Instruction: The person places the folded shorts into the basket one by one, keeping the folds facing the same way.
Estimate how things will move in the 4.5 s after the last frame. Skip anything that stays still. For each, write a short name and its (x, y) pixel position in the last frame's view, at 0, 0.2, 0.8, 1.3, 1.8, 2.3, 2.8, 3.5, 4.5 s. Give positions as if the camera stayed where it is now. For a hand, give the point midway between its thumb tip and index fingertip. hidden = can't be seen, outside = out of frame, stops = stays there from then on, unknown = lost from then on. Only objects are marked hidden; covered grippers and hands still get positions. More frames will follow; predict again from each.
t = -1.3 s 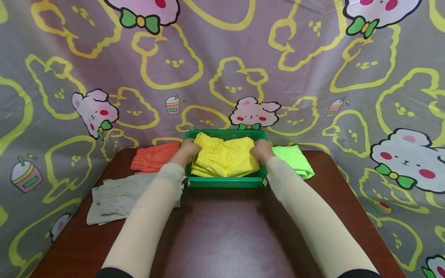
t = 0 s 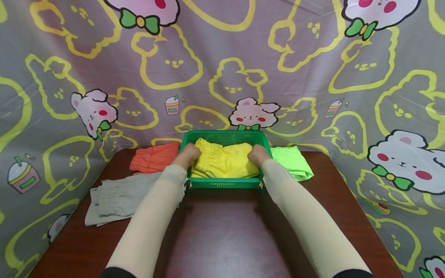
left hand: (196, 150) (195, 152) (201, 158) (202, 156) (202, 155) (203, 155) (204, 156) (203, 151) (194, 166)
right hand: (252, 156) (252, 159) (248, 160) (249, 159) (250, 161) (249, 162) (250, 161) (243, 157) (240, 159)

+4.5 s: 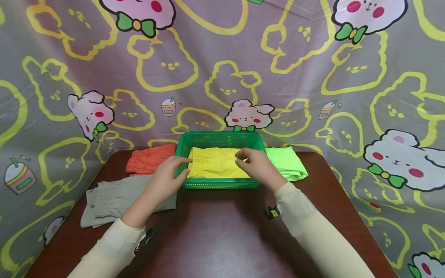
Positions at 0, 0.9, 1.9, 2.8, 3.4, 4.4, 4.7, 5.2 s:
gray folded shorts: (122, 198) (122, 198) (122, 198) (122, 198) (136, 196) (141, 194) (142, 192) (146, 194)
left hand: (190, 166) (173, 180) (139, 184) (117, 189) (117, 192) (117, 194) (118, 194) (118, 198)
right hand: (235, 160) (211, 181) (180, 199) (170, 205) (167, 199) (167, 201) stops

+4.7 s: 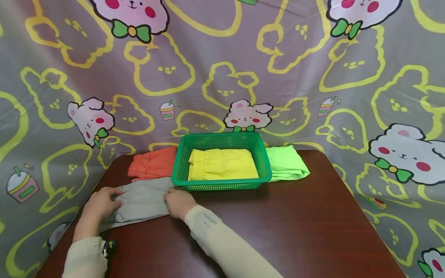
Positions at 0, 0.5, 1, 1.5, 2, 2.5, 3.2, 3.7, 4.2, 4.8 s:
gray folded shorts: (136, 201) (140, 203) (141, 207) (144, 211) (148, 217) (153, 218) (157, 222) (158, 223) (164, 223) (167, 224)
left hand: (120, 198) (121, 202) (121, 206) (122, 208) (126, 209) (130, 211) (136, 214) (140, 214) (145, 214) (149, 214)
right hand: (169, 206) (170, 208) (171, 211) (171, 213) (176, 216) (180, 218) (187, 220) (190, 221) (195, 224) (200, 224)

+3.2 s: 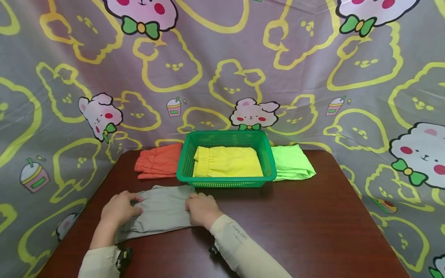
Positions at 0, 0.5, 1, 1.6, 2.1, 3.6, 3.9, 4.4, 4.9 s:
gray folded shorts: (158, 210) (162, 211) (167, 212) (171, 212) (176, 213) (190, 213) (194, 213) (200, 213) (206, 213)
left hand: (141, 207) (145, 208) (150, 208) (153, 208) (161, 210) (175, 209) (178, 209) (185, 209) (190, 208)
right hand: (190, 216) (193, 217) (198, 219) (203, 220) (209, 221) (224, 221) (227, 221) (235, 221) (240, 222)

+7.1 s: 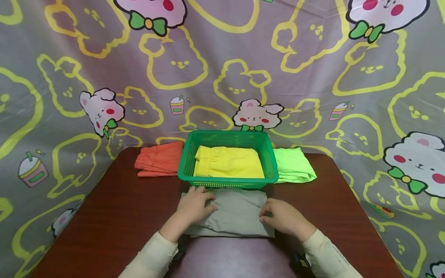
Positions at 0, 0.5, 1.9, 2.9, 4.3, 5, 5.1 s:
left hand: (216, 204) (209, 204) (202, 199) (199, 199) (204, 202) (202, 198) (202, 197)
right hand: (261, 221) (262, 213) (267, 214) (262, 215) (265, 211) (267, 208) (268, 208)

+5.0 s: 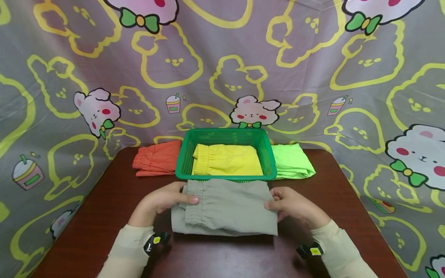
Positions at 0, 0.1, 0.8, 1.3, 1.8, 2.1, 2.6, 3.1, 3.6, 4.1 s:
gray folded shorts: (225, 207) (225, 207) (225, 204) (225, 202) (225, 200) (225, 198) (226, 193) (227, 181) (229, 171) (228, 164)
left hand: (200, 197) (200, 196) (197, 193) (196, 190) (194, 188) (194, 186) (196, 181) (196, 169) (198, 160) (197, 152)
right hand: (265, 205) (266, 205) (267, 200) (267, 199) (267, 196) (267, 194) (268, 189) (267, 177) (269, 167) (266, 160)

